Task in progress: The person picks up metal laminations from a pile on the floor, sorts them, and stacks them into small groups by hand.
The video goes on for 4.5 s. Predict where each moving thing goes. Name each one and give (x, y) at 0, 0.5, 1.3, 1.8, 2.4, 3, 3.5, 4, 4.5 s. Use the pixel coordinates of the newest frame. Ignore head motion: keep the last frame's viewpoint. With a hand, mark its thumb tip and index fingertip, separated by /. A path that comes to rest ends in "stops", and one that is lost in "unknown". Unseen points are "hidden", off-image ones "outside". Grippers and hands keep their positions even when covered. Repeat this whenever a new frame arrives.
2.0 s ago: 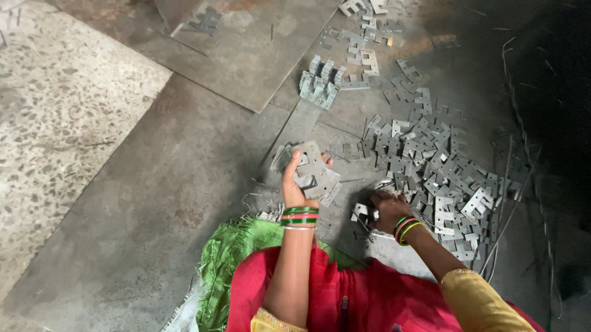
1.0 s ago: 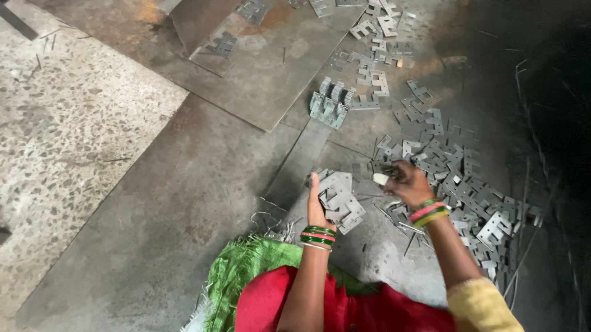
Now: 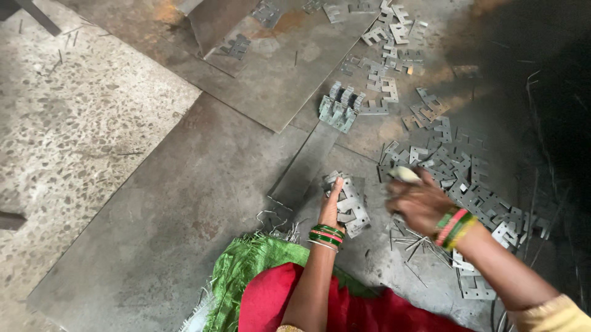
first bunch of grey E-shaped laminations: (349, 205) (366, 202) hidden hidden hidden (334, 108) stops
left hand: (337, 180)/(342, 182) (376, 211)/(365, 204) (348, 216)/(340, 214) (351, 209)/(333, 216) (322, 176)/(325, 184) (307, 150)/(313, 150) (312, 149)/(316, 149) (353, 160)/(353, 163) (361, 163)/(359, 165)
right hand: (415, 209)/(400, 216) (394, 238)/(401, 207) (324, 209)/(340, 182) (322, 209)/(336, 185) (351, 227)/(358, 204) (314, 143)/(323, 118) (369, 144)/(380, 119) (485, 208)/(501, 184) (461, 220)/(463, 217)

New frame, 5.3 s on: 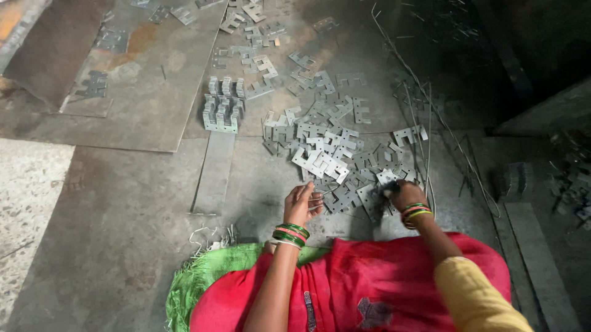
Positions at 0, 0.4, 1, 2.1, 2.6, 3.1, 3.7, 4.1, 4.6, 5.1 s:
second bunch of grey E-shaped laminations: hidden hidden (318, 198) (298, 191) (307, 195) (316, 202) (310, 191) (302, 192) (293, 191) (289, 188)
left hand: (309, 184)/(311, 189) (319, 185)/(325, 192) (318, 198)/(317, 190) (302, 188)/(293, 177) (307, 187)/(304, 177) (306, 187)/(310, 186) (304, 189)/(305, 178) (280, 176)/(300, 172) (284, 178)/(286, 172) (273, 177)/(285, 173)
right hand: (389, 194)/(397, 188) (383, 185)/(379, 180) (364, 208)/(375, 205) (362, 181)/(350, 175) (362, 171)/(357, 161) (323, 181)/(305, 184) (357, 174)/(351, 165) (331, 171)/(328, 159) (336, 174)/(337, 168) (318, 185)/(314, 168)

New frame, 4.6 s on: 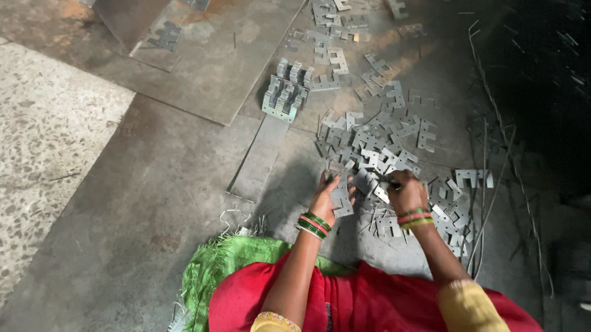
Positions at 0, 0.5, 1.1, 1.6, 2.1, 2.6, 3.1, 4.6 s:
left hand: (336, 179)/(338, 173) (323, 174)/(335, 173) (315, 172)/(340, 173) (325, 174)/(333, 170) (324, 172)/(337, 174) (323, 175)/(342, 182) (325, 173)/(350, 184) (322, 173)/(350, 183)
right hand: (387, 190)/(389, 183) (363, 194)/(364, 176) (389, 187)/(406, 182) (388, 190)/(404, 182) (389, 188)/(383, 178) (381, 201)/(374, 187) (373, 187)/(383, 174) (382, 187)/(383, 169)

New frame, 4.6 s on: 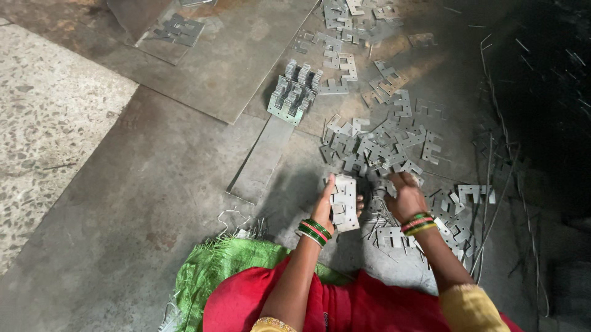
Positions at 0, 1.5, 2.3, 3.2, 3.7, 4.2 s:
second bunch of grey E-shaped laminations: (344, 203) (350, 209) (356, 207) (371, 214) (364, 212) (365, 210)
grey E-shaped metal lamination: (477, 193) (477, 193) (477, 193) (453, 190) hidden hidden
left hand: (328, 175)/(355, 187) (344, 184)/(358, 192) (360, 188)/(366, 193) (375, 196)/(385, 198) (362, 190)/(374, 196) (371, 194)/(374, 192)
right hand: (386, 192)/(389, 174) (430, 202)/(431, 201) (474, 210)/(480, 195) (454, 197)/(462, 177) (426, 208)/(433, 191) (437, 206)/(440, 190)

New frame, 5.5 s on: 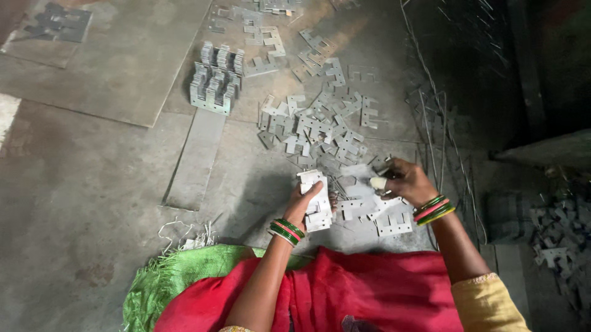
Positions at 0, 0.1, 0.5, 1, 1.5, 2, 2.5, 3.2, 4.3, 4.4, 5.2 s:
left hand: (321, 186)/(323, 183) (319, 183)/(322, 182) (321, 188)/(324, 184) (322, 189)/(323, 182) (309, 179)/(318, 180) (303, 176)/(310, 173) (299, 169)/(323, 177) (310, 177)/(325, 183) (312, 183)/(319, 182) stops
right hand: (385, 185)/(382, 174) (394, 181)/(391, 168) (411, 193)/(412, 184) (361, 192)/(355, 181) (325, 189)/(325, 171) (331, 192)/(335, 176) (351, 218)/(339, 216) (387, 185)/(391, 168) (351, 218)/(349, 199) (354, 215)/(351, 201) (402, 225)/(392, 211)

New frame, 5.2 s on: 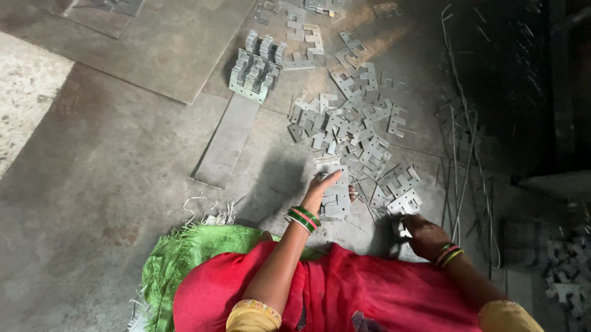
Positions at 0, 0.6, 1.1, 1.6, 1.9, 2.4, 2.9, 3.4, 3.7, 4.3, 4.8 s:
right hand: (414, 235)/(406, 221) (385, 192)/(371, 185) (409, 212)/(405, 194) (403, 180)/(405, 161) (406, 200)/(399, 183) (403, 202)/(399, 185) (399, 185)/(396, 174) (406, 189)/(400, 182) (396, 181)/(389, 178) (403, 186)/(401, 178) (396, 223)/(394, 206)

